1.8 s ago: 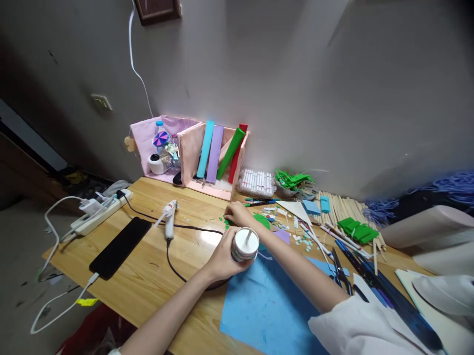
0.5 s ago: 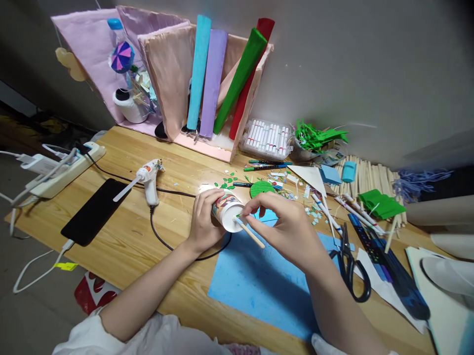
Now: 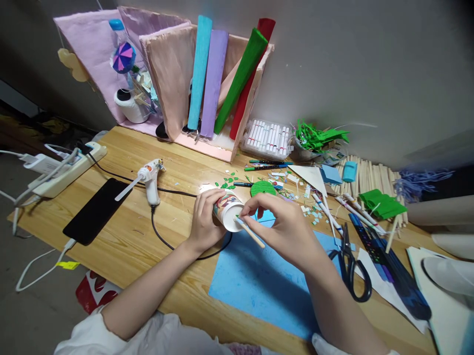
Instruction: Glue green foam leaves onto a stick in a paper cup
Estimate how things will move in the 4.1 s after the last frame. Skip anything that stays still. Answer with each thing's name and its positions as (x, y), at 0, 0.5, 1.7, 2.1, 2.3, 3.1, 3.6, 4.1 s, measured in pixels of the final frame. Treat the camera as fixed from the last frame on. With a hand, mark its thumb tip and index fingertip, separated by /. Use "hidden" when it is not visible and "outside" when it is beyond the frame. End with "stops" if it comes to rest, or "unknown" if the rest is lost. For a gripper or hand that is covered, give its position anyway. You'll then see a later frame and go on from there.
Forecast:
paper cup with wooden stick: (231, 213) (232, 214) (214, 202) (216, 201) (219, 203) (220, 207) stops
small green foam leaf: (238, 217) (238, 217) (214, 193) (217, 191) (220, 195) (225, 204) stops
small green foam leaf: hidden hidden hidden (239, 187) (251, 178) (232, 208) stops
left hand: (235, 217)/(227, 194) (235, 217)/(227, 194) (231, 212)/(212, 188) (230, 212)/(211, 187) (232, 213)/(214, 190) stops
right hand: (247, 216)/(244, 217) (250, 213)/(247, 216) (235, 187)/(233, 188) (241, 187)/(239, 188) (252, 177)/(253, 177) (243, 209)/(237, 210) (242, 212)/(238, 218) (242, 211)/(237, 214)

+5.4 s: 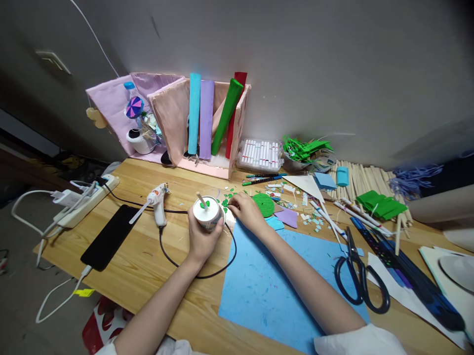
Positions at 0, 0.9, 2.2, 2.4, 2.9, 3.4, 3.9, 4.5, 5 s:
paper cup with wooden stick: (207, 213) (216, 223) (217, 227) (218, 226) (206, 214) (205, 210) stops
small green foam leaf: (202, 205) (213, 222) (215, 228) (215, 227) (202, 213) hidden hidden hidden hidden
small green foam leaf: (207, 203) (217, 218) (220, 224) (220, 223) (205, 208) hidden hidden hidden hidden
small green foam leaf: (228, 205) (228, 215) (222, 226) (222, 224) (209, 206) hidden hidden hidden hidden
left hand: (221, 218)/(204, 205) (231, 226)/(210, 206) (227, 227)/(210, 209) (228, 227)/(211, 209) (222, 220)/(198, 204) (219, 215)/(198, 202) stops
right hand: (231, 206)/(229, 207) (232, 215)/(232, 218) (227, 223)/(227, 228) (227, 222)/(227, 226) (236, 199)/(234, 201) (231, 208)/(228, 210) (230, 209)/(228, 211) (236, 204)/(234, 205) (229, 209)/(228, 210)

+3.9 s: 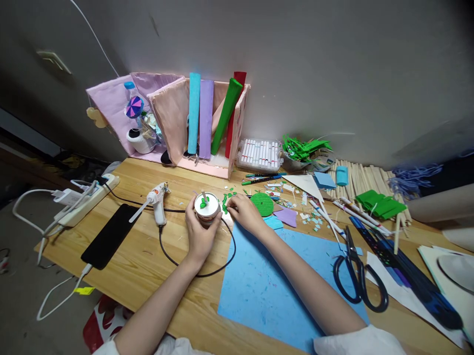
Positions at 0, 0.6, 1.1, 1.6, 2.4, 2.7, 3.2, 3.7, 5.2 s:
paper cup with wooden stick: (207, 208) (209, 210) (205, 209) (208, 209) (215, 215) (202, 208) (207, 210) stops
left hand: (220, 214)/(197, 198) (222, 215)/(197, 199) (219, 214)/(195, 202) (221, 215)/(195, 201) (228, 221)/(202, 202) (217, 214)/(191, 200) (221, 215)/(195, 201) stops
right hand: (229, 209)/(228, 210) (235, 203)/(233, 204) (229, 208)/(227, 209) (235, 204)/(233, 206) (234, 202)/(235, 198) (235, 206)/(233, 205) (232, 213)/(231, 214) (235, 213)/(231, 216) (236, 213)/(235, 213)

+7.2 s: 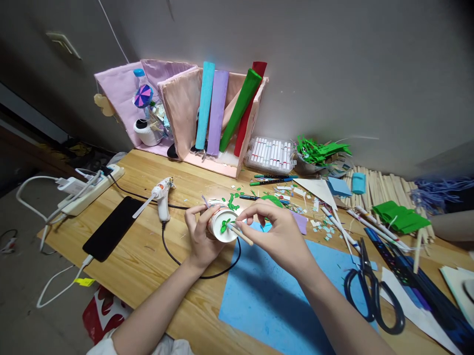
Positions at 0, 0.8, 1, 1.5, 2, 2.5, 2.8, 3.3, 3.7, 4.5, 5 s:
paper cup with wooden stick: (224, 224) (225, 225) (225, 225) (225, 225) (219, 221) (216, 214) (218, 214) (213, 212) (213, 213) (216, 213) (240, 231)
small green foam leaf: hidden hidden hidden hidden hidden hidden hidden hidden hidden (240, 196) (268, 219)
left hand: (230, 226)/(217, 207) (230, 226)/(218, 208) (230, 227)/(219, 208) (229, 226)/(219, 208) (235, 224)/(214, 207) (230, 219)/(208, 200) (227, 220)/(211, 199) (224, 218)/(206, 200) (224, 218)/(206, 201) (228, 218)/(211, 202) (252, 238)/(237, 220)
right hand: (240, 221)/(238, 223) (240, 222)/(238, 226) (240, 222)/(240, 226) (240, 223)/(239, 226) (248, 204)/(243, 203) (238, 208)/(235, 207) (238, 209)/(235, 207) (240, 207)/(237, 207) (242, 208)/(239, 210) (245, 201)/(239, 196) (275, 221)/(273, 216)

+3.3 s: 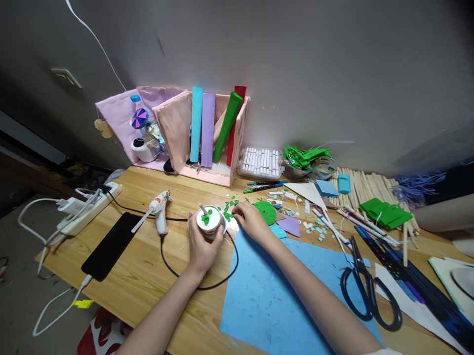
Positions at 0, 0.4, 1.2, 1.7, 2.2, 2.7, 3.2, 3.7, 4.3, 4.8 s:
paper cup with wooden stick: (209, 222) (209, 222) (212, 222) (235, 238) (251, 248) (253, 258) (254, 263) stops
small green foam leaf: hidden hidden (234, 204) (259, 224) (285, 254) (265, 263) (261, 269) stops
left hand: (220, 227)/(202, 211) (219, 226)/(202, 212) (223, 226)/(206, 211) (247, 244)/(231, 227) (266, 249)/(250, 232) (265, 257)/(253, 243) (266, 259)/(255, 246) stops
right hand: (236, 215)/(233, 216) (237, 215)/(234, 218) (239, 209)/(233, 205) (264, 225)/(263, 221) (287, 255)/(290, 249) (270, 264)/(270, 266) (269, 269)/(268, 274) (270, 268)/(270, 274) stops

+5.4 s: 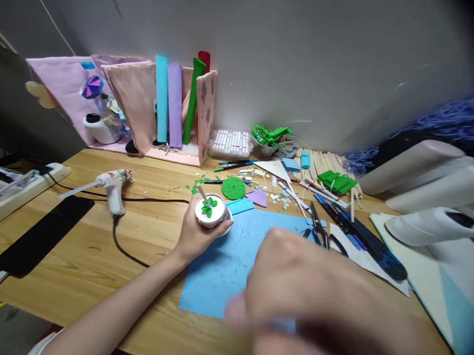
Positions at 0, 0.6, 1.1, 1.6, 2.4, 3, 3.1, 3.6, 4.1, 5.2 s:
paper cup with wooden stick: (211, 212) (214, 208) (157, 177) (160, 173) (185, 188) (189, 196) (190, 197) (193, 206) (196, 208) (198, 210)
small green foam leaf: hidden hidden hidden (200, 178) (217, 179) (213, 184) (214, 183) (203, 200) (202, 208) (202, 210)
left hand: (228, 221)/(214, 202) (224, 216)/(212, 193) (177, 182)/(153, 167) (176, 174)/(152, 165) (202, 194)/(175, 178) (208, 200)/(180, 184) (209, 203)/(180, 185) (216, 212)/(183, 193) (217, 215)/(185, 196) (214, 213)/(187, 197)

